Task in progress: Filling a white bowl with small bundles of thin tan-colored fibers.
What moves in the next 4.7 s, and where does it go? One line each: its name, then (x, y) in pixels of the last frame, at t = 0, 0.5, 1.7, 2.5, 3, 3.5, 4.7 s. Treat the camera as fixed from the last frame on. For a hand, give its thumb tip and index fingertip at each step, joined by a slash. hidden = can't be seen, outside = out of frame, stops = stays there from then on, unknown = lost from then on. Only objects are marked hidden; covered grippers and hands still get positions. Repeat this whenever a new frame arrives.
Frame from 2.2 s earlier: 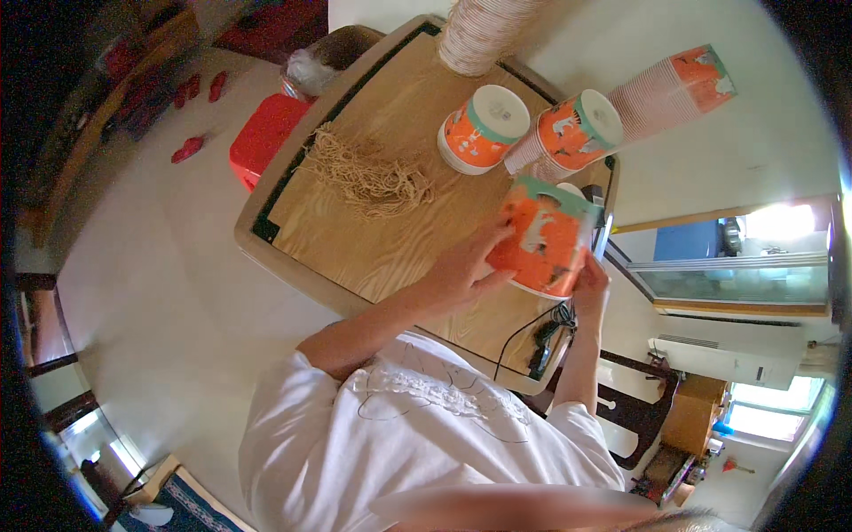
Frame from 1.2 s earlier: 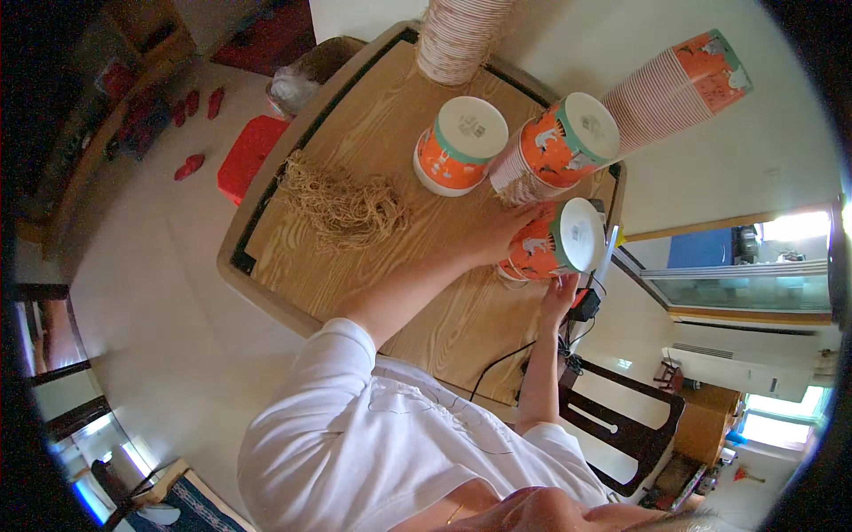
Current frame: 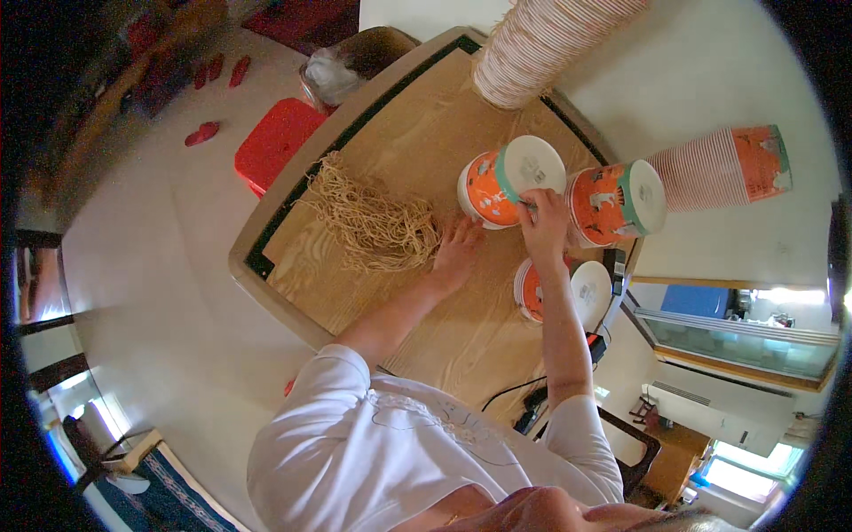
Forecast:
orange and teal paper bucket with white interior: (515, 180) (520, 178) (434, 357) stops
thin tan twine strand: hidden hidden hidden hidden (414, 260) (454, 360) (431, 346)
left hand: (471, 254)/(481, 234) (475, 261)/(481, 243) (400, 327)/(392, 315) (356, 321)/(353, 306) (367, 309)/(359, 279) (359, 363)/(360, 355) (435, 363)/(427, 348)
right hand: (524, 207)/(529, 198) (543, 201)/(547, 195) (447, 218)/(456, 217) (444, 243)/(443, 224) (444, 275)/(430, 249) (476, 361)/(481, 343) (444, 358)/(438, 348)

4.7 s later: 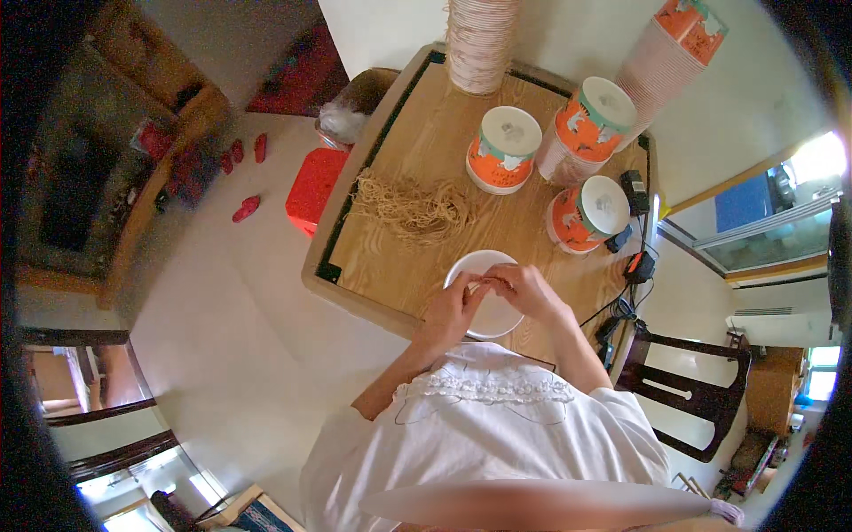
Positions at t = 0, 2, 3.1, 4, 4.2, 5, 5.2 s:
orange and teal paper bucket with white interior: (487, 295) (456, 305) (460, 301) (510, 316) stops
thin tan twine strand: (479, 279) (501, 296) (504, 296) (503, 264) (491, 264) (491, 260) (497, 258)
left hand: (486, 291)/(478, 283) (486, 302)/(485, 300) (493, 300)/(492, 289) (502, 272)/(501, 267) (500, 271)/(498, 268) (482, 277)/(482, 271) (497, 275)/(497, 268)
right hand: (494, 287)/(486, 281) (512, 295)/(511, 292) (511, 299)/(509, 297) (504, 251)/(503, 247) (498, 256)/(494, 249) (504, 256)/(507, 259) (503, 253)/(507, 258)

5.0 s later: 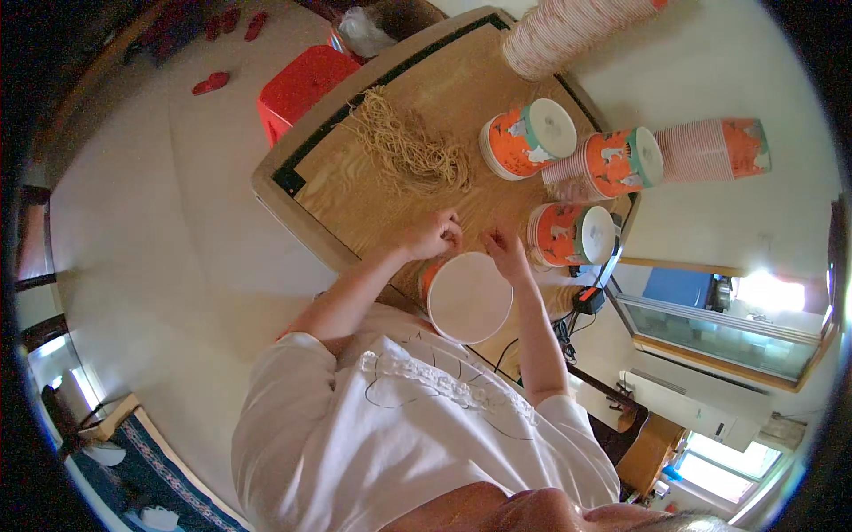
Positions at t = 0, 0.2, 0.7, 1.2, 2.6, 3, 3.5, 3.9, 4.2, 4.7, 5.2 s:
orange and teal paper bucket with white interior: (467, 297) (467, 296) (468, 296) (468, 297) (469, 300) (470, 300) (470, 301) (474, 299) (476, 299) (480, 305) (491, 313)
thin tan twine strand: (470, 237) (476, 237) (478, 242) (474, 241) (470, 242) (470, 242) (470, 244) (467, 244) (471, 241) (468, 248) (461, 259)
left hand: (456, 250)/(458, 245) (469, 254)/(470, 247) (476, 240)/(474, 245) (470, 234)/(470, 241) (465, 239)/(463, 243) (466, 241)/(464, 241) (463, 241)/(464, 242) (456, 241)/(457, 246) (463, 238)/(462, 241) (459, 238)/(456, 236) (451, 245)/(451, 241)
right hand: (482, 238)/(484, 242) (484, 235)/(484, 241) (483, 243)/(485, 246) (483, 255)/(484, 243) (472, 245)/(477, 236) (476, 247)/(480, 237) (474, 248)/(478, 240) (479, 240)/(475, 236) (481, 231)/(472, 236) (482, 255)/(478, 258) (494, 277)/(487, 270)

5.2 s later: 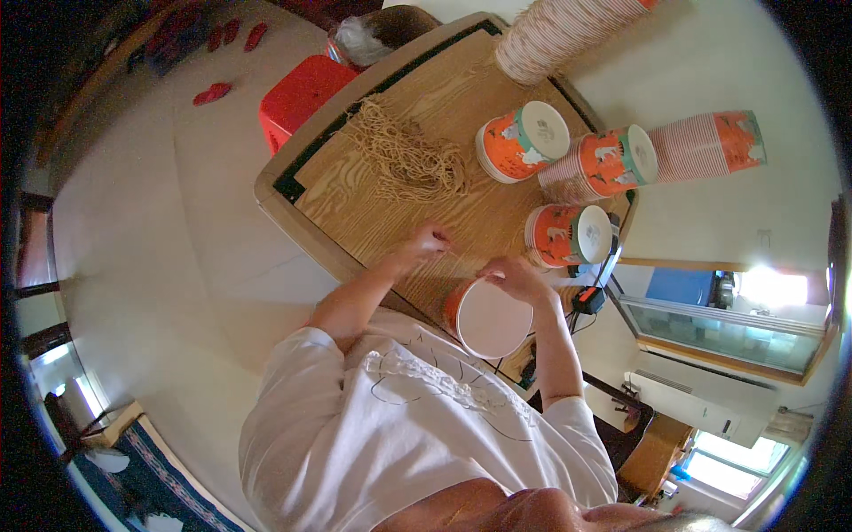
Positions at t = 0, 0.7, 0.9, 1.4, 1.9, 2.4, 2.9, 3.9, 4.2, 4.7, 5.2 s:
orange and teal paper bucket with white interior: (491, 315) (450, 275) (432, 280) (434, 267) (435, 268) (435, 268) (435, 268) (435, 268) (433, 269) (421, 265) (419, 266)
thin tan twine strand: (461, 262) (415, 226) (420, 221) (445, 245) (457, 266) (464, 266) (474, 253) (467, 250) (460, 237) (447, 235) (451, 233)
left hand: (450, 248)/(450, 245) (420, 212)/(434, 203) (433, 215)/(438, 217) (433, 245)/(441, 244) (458, 273)/(454, 281) (448, 277)/(451, 284) (470, 267)/(480, 241) (466, 256)/(462, 251) (447, 242)/(442, 241) (436, 232)/(432, 238) (439, 237)/(440, 242)
right hand: (493, 278)/(486, 272) (504, 295)/(500, 293) (503, 263)/(503, 259) (477, 270)/(483, 265) (464, 278)/(464, 266) (480, 262)/(478, 264) (477, 259)/(476, 260) (478, 251)/(477, 258) (480, 232)/(478, 231) (460, 241)/(459, 233) (467, 236)/(462, 230)

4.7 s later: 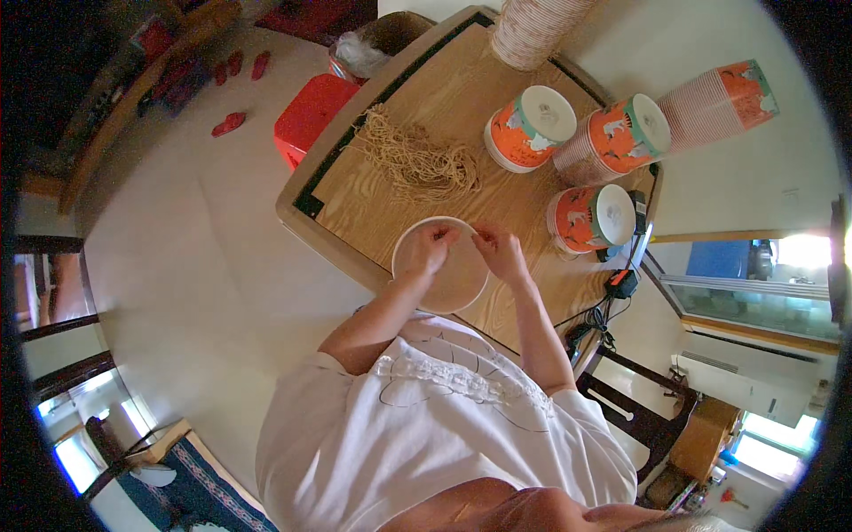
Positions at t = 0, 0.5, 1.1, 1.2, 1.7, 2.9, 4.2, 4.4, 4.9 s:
orange and teal paper bucket with white interior: (441, 265) (439, 266) (437, 266) (438, 266) (439, 266) (439, 265) (450, 269) (490, 287) (502, 294)
thin tan twine strand: (465, 233) (468, 230) (465, 229) (466, 229) (466, 229) (473, 232) (473, 215) (480, 231) (486, 234)
left hand: (454, 231)/(452, 237) (457, 236)/(458, 240) (457, 236)/(457, 238) (458, 238)/(458, 238) (458, 236)/(460, 239) (462, 239)/(459, 238) (460, 221)/(455, 220) (476, 244)/(470, 233) (477, 252)/(485, 250)
right hand: (477, 237)/(476, 229) (484, 231)/(479, 226) (476, 230)/(468, 227) (476, 230)/(468, 227) (477, 230)/(471, 228) (484, 224)/(483, 226) (482, 217)/(484, 216) (487, 220)/(490, 217) (492, 233)/(494, 231)

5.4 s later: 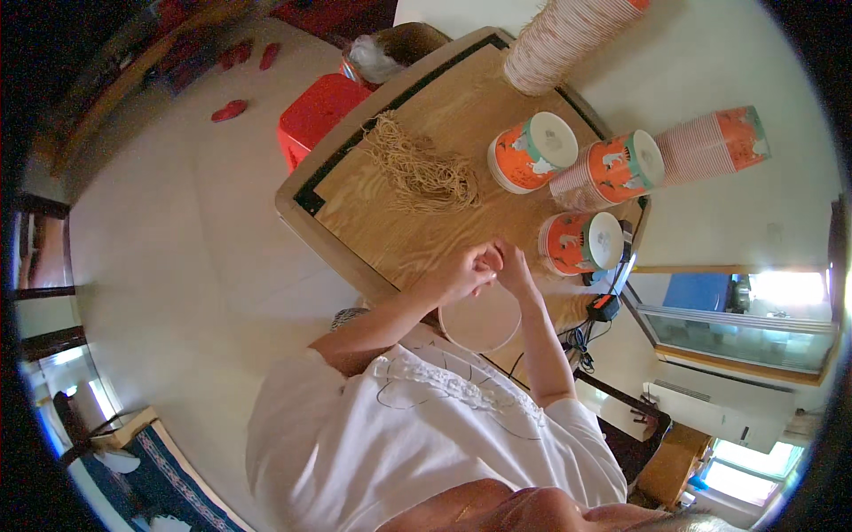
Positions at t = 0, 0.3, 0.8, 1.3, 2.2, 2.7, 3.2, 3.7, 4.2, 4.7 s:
thin tan twine strand: (493, 259) (474, 252) (477, 251) (478, 253) (471, 259) (474, 256) (463, 252) stops
left hand: (490, 274)/(492, 268) (466, 259)/(471, 255) (468, 265)/(474, 259) (473, 260)/(473, 259) (468, 257)/(469, 258) (467, 255)/(469, 255) (460, 251)/(463, 256) (460, 251)/(461, 255) (456, 250)/(459, 253) (454, 248)/(453, 252)
right hand: (488, 254)/(490, 253) (485, 252)/(488, 250) (485, 250)/(485, 245) (486, 254)/(488, 250) (481, 260)/(480, 257) (481, 254)/(483, 251) (474, 251)/(471, 247) (467, 250)/(469, 247) (466, 253)/(466, 252) (465, 253)/(463, 255)

